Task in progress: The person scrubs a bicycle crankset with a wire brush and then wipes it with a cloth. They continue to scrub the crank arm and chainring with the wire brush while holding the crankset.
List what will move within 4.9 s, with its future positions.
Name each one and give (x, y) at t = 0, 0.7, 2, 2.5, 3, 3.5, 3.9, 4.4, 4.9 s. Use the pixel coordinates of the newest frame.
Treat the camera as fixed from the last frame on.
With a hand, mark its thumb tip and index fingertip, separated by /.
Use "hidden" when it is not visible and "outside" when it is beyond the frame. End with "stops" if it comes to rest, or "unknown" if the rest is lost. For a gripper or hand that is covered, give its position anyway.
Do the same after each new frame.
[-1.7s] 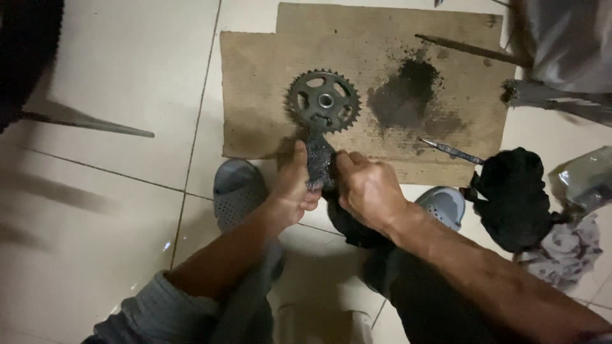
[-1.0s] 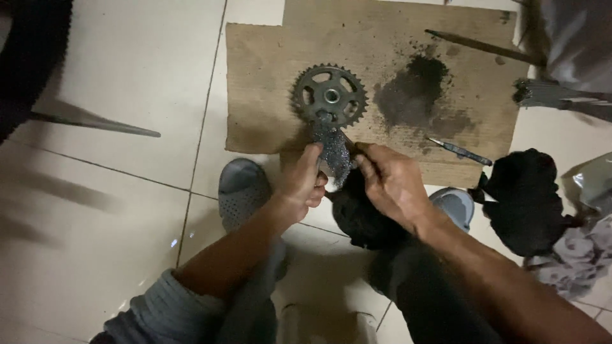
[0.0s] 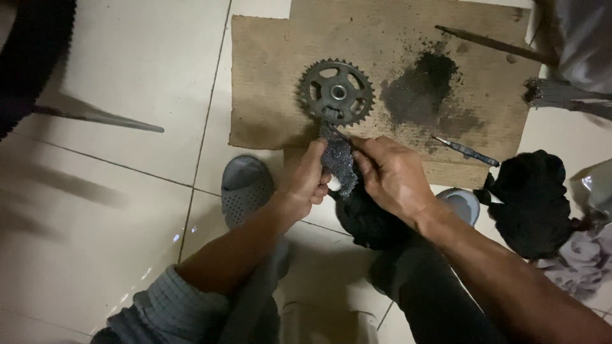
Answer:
steel wool scourer: (339, 162) (338, 149) (338, 169) (336, 168) (331, 155) (338, 149) (338, 147) (334, 152) (337, 145)
left hand: (323, 134)/(326, 161) (317, 129)/(325, 160) (325, 134)/(328, 159) (326, 137)/(327, 163) (309, 135)/(317, 160) (312, 138)/(325, 163) (314, 137)/(324, 162) (311, 141)/(319, 166) (315, 137)/(326, 164)
right hand: (354, 154)/(348, 148) (360, 161)/(359, 151) (355, 156)/(349, 155) (351, 158)/(349, 162) (353, 157)/(349, 154) (353, 140)/(350, 142) (356, 140)/(351, 145) (352, 154)/(355, 162) (358, 148)/(361, 146)

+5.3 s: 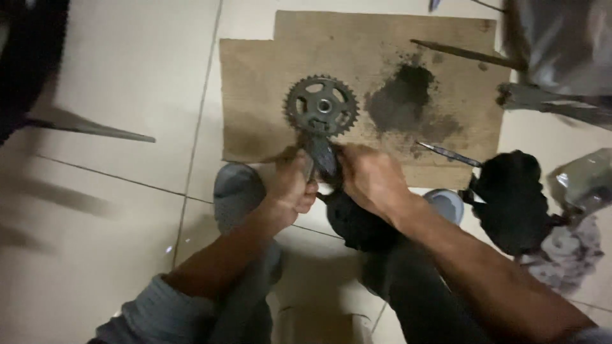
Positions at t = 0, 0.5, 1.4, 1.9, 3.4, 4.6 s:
bicycle crankset with silver arm: (318, 120) (353, 73) (339, 43) (364, 35) (330, 117) (316, 107)
steel wool scourer: (323, 158) (349, 134) (349, 134) (349, 134) (376, 137) (358, 170)
left hand: (299, 150)/(311, 174) (325, 110)/(337, 141) (310, 81)/(329, 110) (329, 80)/(349, 112) (300, 142)/(325, 160) (327, 60)/(317, 88)
right hand: (346, 160)/(349, 164) (366, 188)/(364, 188) (368, 186)/(364, 182) (354, 187)/(369, 188) (368, 139)/(373, 127) (368, 162)/(369, 152)

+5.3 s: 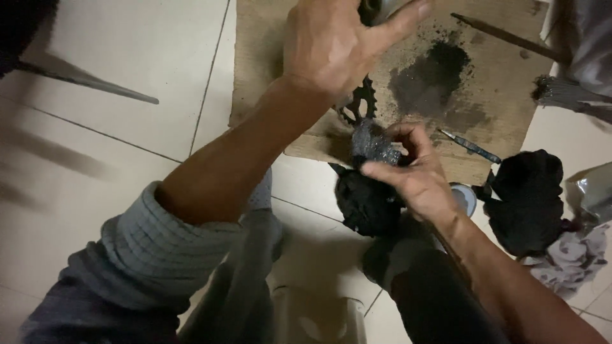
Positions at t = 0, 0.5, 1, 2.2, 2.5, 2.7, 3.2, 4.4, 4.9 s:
bicycle crankset with silver arm: (361, 76) (370, 82) (342, 96) (341, 85) (341, 83) stops
steel wool scourer: (374, 146) (376, 152) (357, 144) (350, 125) (360, 127) (368, 131) (354, 133) stops
thin dark-handled screwdriver: hidden hidden hidden hidden (412, 173) (413, 176) (430, 162) (377, 129) (369, 132)
left hand: (426, 15)/outside (438, 24)/outside (419, 23)/(361, 2) (389, 42)/(369, 32) (371, 70)/(353, 51) (384, 140)/(371, 105) (356, 152)/(353, 138) stops
right hand: (367, 167)/(385, 137) (387, 142)/(383, 142) (369, 134)/(364, 142) (363, 121)/(366, 117) (439, 155)/(437, 141) (414, 191)/(424, 173) (427, 161)/(428, 154) (375, 138)/(372, 127) (370, 140)/(367, 132)

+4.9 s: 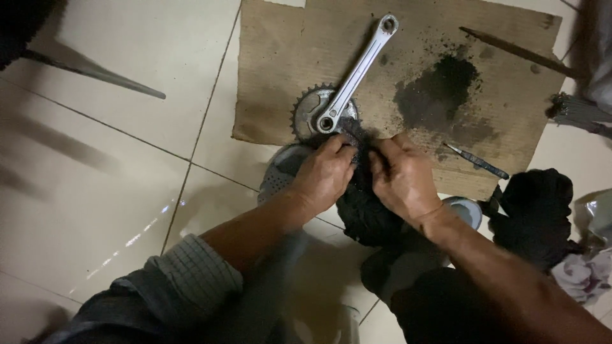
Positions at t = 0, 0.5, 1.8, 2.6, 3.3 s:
left hand: (356, 163)/(358, 148) (354, 165)/(355, 150) (351, 165)/(354, 150) (360, 84)/(349, 80) (356, 84)/(346, 81)

